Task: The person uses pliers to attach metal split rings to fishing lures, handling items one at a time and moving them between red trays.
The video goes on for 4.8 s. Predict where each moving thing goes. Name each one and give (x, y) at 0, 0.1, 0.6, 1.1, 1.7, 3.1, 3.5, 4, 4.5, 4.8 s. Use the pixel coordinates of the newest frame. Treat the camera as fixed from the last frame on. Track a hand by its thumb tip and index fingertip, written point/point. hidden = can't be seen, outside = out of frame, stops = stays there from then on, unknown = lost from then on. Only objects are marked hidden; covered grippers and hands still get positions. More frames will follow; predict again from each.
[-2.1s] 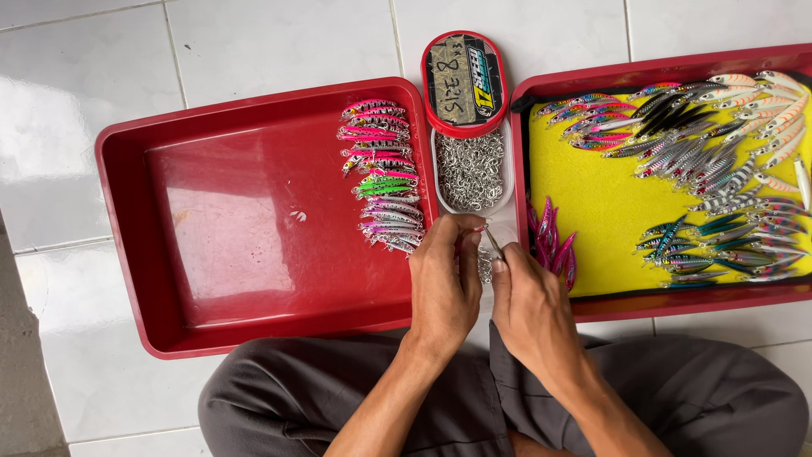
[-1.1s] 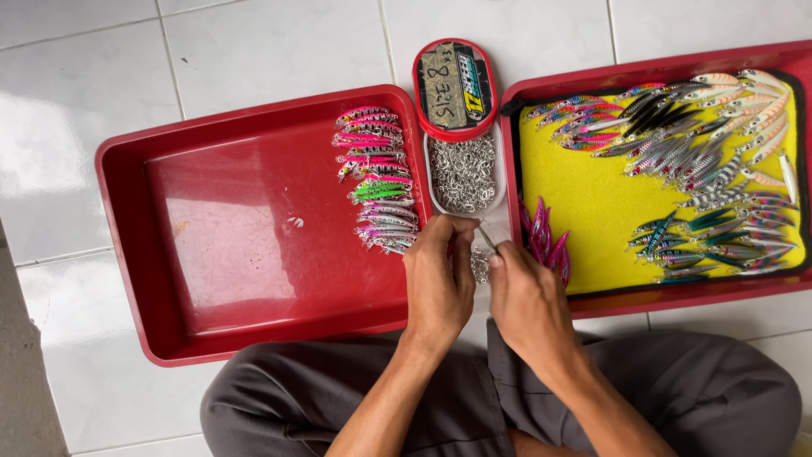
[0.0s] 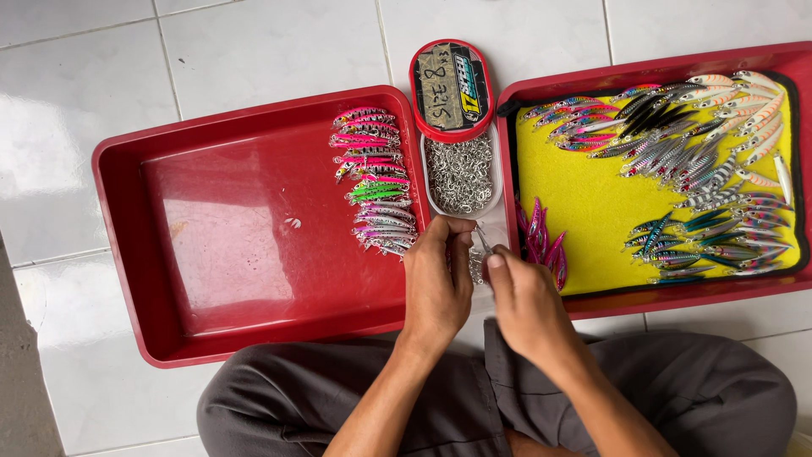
black-handled metal pliers: (486, 244) (483, 245) (526, 258) (498, 258) (505, 264) (526, 289) (529, 293) (537, 247) (540, 266) (531, 265)
pink fishing lure: hidden hidden hidden (415, 228) (419, 226) (447, 245) (446, 243) (462, 255) (458, 254) (449, 250)
small metal fishing hook: hidden hidden hidden hidden hidden hidden hidden (493, 249) (499, 267) (493, 258)
left hand: (464, 235)/(474, 232) (459, 237)/(469, 232) (425, 217)/(431, 199) (425, 213)/(425, 193) (430, 220)/(424, 198) (472, 247)/(466, 209) (473, 245)/(463, 213) (489, 275)/(495, 224) (499, 271)/(495, 221) (487, 263)/(482, 215)
right hand: (493, 255)/(481, 278) (489, 257)/(483, 270) (518, 262)/(521, 258) (509, 269)/(515, 259) (503, 266)/(504, 251) (509, 299)/(515, 277) (514, 303)/(521, 286) (501, 248)/(520, 232) (508, 275)/(525, 253) (493, 268)/(512, 253)

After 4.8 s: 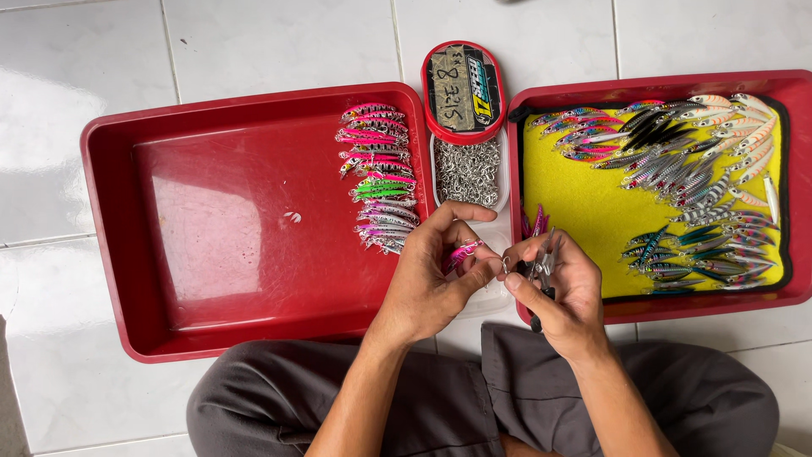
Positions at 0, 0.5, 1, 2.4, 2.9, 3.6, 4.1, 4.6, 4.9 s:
black-handled metal pliers: (540, 273) (545, 313) (556, 300) (562, 284) (510, 285) (498, 281) stops
pink fishing lure: (462, 254) (474, 258) (476, 265) (486, 271) (455, 258) (447, 261) stops
small metal fishing hook: (504, 264) (521, 266) (520, 274) (527, 280) (495, 244) stops
left hand: (500, 269)/(496, 221) (504, 264)/(502, 227) (518, 274)/(513, 229) (530, 279)/(537, 239) (491, 244)/(467, 209) (491, 251)/(473, 217) (491, 250)/(473, 218) (491, 252)/(475, 220) (485, 246)/(461, 213)
right hand: (502, 275)/(522, 261) (529, 268)/(539, 288) (520, 271)/(541, 280) (531, 281)/(548, 272) (514, 291)/(489, 290) (508, 287)/(488, 294) (507, 287)/(482, 296) (506, 287)/(482, 295) (506, 279)/(480, 297)

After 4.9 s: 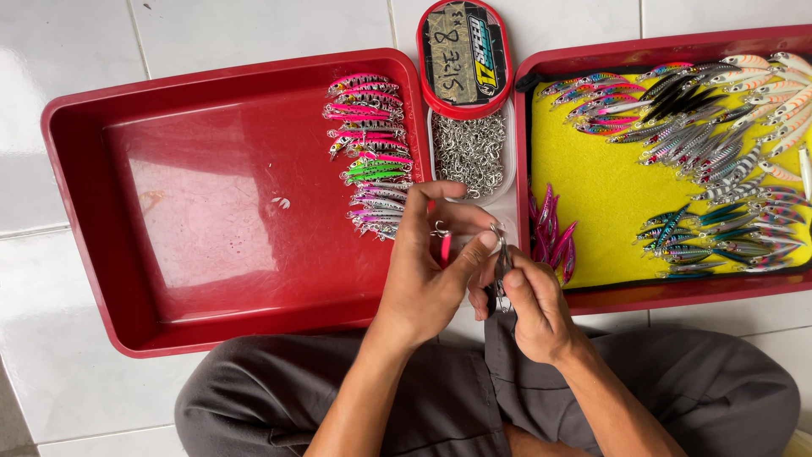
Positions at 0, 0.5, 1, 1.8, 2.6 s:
black-handled metal pliers: (502, 269) (516, 259) (513, 259) (496, 272) (499, 266)
pink fishing lure: (445, 248) (451, 214) (443, 213) (472, 216) (475, 217)
left hand: (488, 235)/(462, 198) (451, 237)/(457, 199) (445, 246)/(441, 215) (483, 247)/(478, 220) (484, 246)/(481, 229)
right hand: (512, 271)/(484, 288) (523, 237)/(493, 258) (519, 235)/(490, 257) (498, 253)/(477, 282) (501, 258)/(493, 295)

